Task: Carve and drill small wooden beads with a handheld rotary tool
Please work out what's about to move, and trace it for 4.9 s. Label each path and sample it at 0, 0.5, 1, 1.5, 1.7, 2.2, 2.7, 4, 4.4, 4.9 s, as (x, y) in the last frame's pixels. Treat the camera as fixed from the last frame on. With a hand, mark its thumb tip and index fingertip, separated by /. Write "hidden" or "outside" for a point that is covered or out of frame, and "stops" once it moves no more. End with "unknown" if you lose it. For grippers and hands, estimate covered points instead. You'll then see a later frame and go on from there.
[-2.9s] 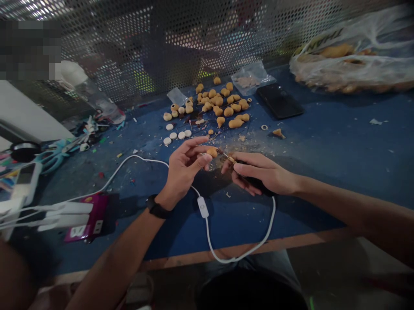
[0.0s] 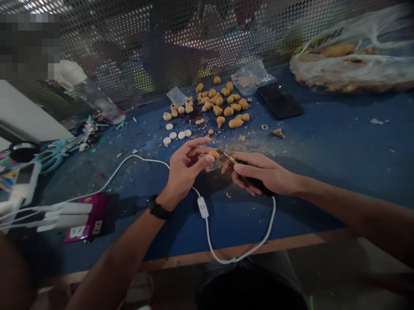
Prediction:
small tan gourd-shaped wooden bead: (214, 154) (213, 153) (213, 153) (213, 152) (213, 152) (215, 154) (213, 154) (207, 148) stops
black rotary tool with white cord: (252, 179) (252, 181) (251, 180) (252, 175) (251, 177) (251, 178) (250, 177) (248, 170) stops
left hand: (216, 157)/(209, 140) (216, 156)/(209, 140) (216, 156)/(208, 141) (214, 153)/(208, 142) (214, 155)/(210, 142) (219, 159)/(214, 148) (218, 160)/(213, 149) (204, 146)/(211, 145) (207, 146)/(213, 143) (208, 147)/(213, 146)
right hand: (229, 167)/(224, 174) (228, 169)/(224, 176) (228, 167)/(223, 176) (231, 159)/(226, 167) (230, 163)/(225, 170) (229, 164)/(227, 173) (228, 169)/(226, 177) (225, 168)/(225, 168) (225, 165)/(234, 173) (226, 166)/(237, 176)

